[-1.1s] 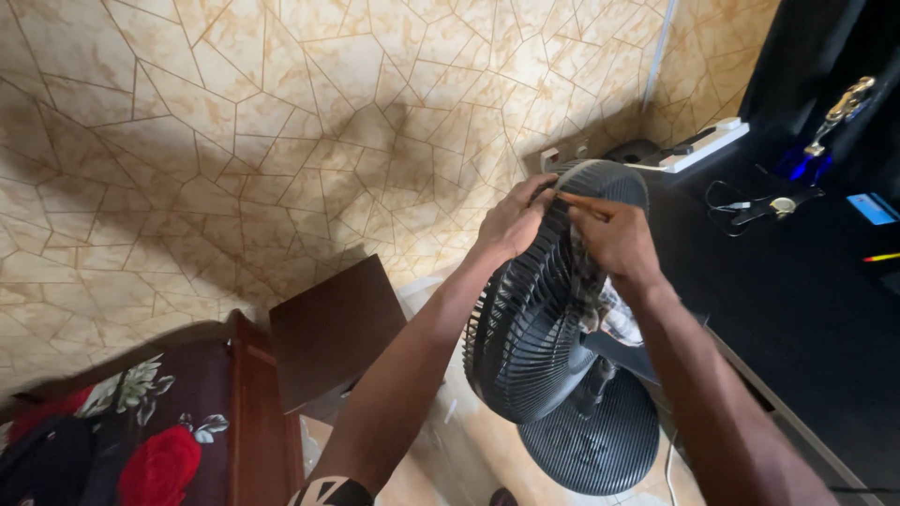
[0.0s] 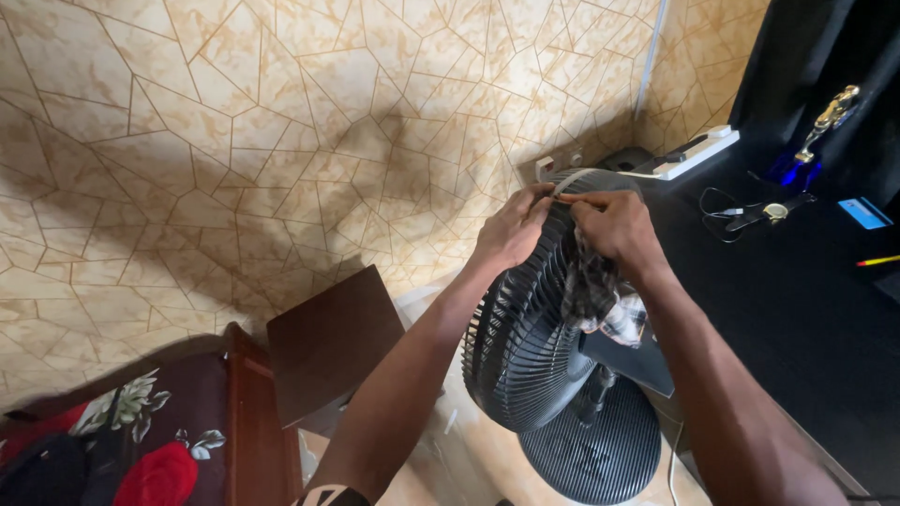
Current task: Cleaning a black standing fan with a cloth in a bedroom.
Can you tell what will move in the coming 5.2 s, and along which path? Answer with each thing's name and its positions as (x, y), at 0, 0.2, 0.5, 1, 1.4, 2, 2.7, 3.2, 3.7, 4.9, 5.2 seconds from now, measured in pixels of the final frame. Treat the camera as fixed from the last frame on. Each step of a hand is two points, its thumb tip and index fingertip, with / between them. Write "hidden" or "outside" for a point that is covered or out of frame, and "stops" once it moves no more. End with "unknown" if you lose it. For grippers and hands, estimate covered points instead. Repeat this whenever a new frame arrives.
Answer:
checkered cloth: (602, 292) (601, 293) (610, 298) (613, 287) (610, 303) (617, 281) (622, 283) (586, 317) (590, 309) (611, 323) (610, 313)
black standing fan: (548, 312) (547, 313) (548, 313) (549, 311) (550, 313) (549, 311) (547, 312) (544, 315) (538, 311) (551, 294) (570, 286)
left hand: (545, 203)/(547, 189) (548, 203)/(548, 188) (547, 201)/(547, 188) (547, 202)/(548, 188) (547, 203)/(547, 189) (547, 201)/(546, 187) (547, 200)/(547, 186) (538, 204)/(543, 190) (541, 197)/(541, 184) (577, 183)/(582, 168) (578, 203)/(589, 190)
right hand: (576, 205)/(570, 197) (589, 219)/(576, 209) (611, 241)/(588, 237) (578, 199)/(571, 189) (599, 225)/(590, 223) (587, 197)/(574, 193) (618, 213)/(598, 211) (565, 260)/(555, 234) (590, 252)/(573, 237) (663, 302)/(669, 314) (654, 298)/(665, 304)

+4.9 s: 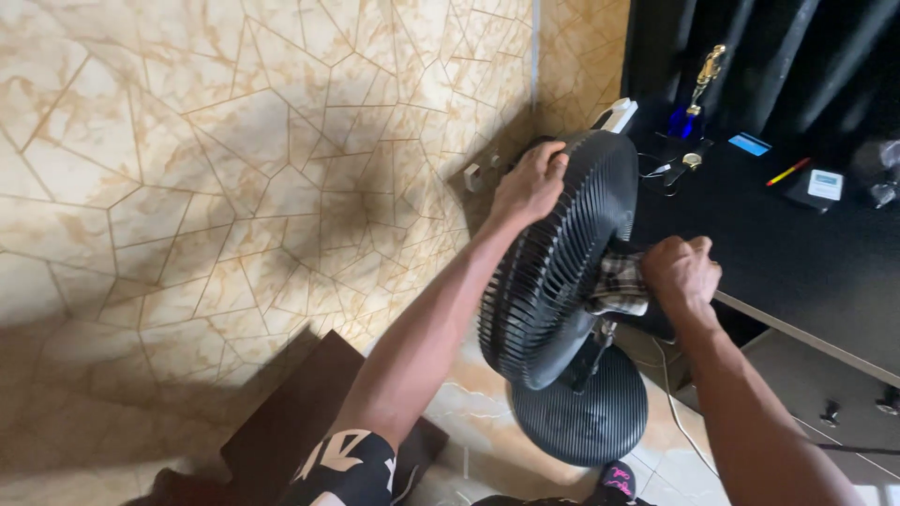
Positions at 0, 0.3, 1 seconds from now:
left hand: (563, 154)/(556, 142) (577, 169)/(585, 153) (663, 347)/(650, 344)
right hand: (660, 247)/(667, 257) (650, 247)/(658, 250) (660, 229)/(671, 239)

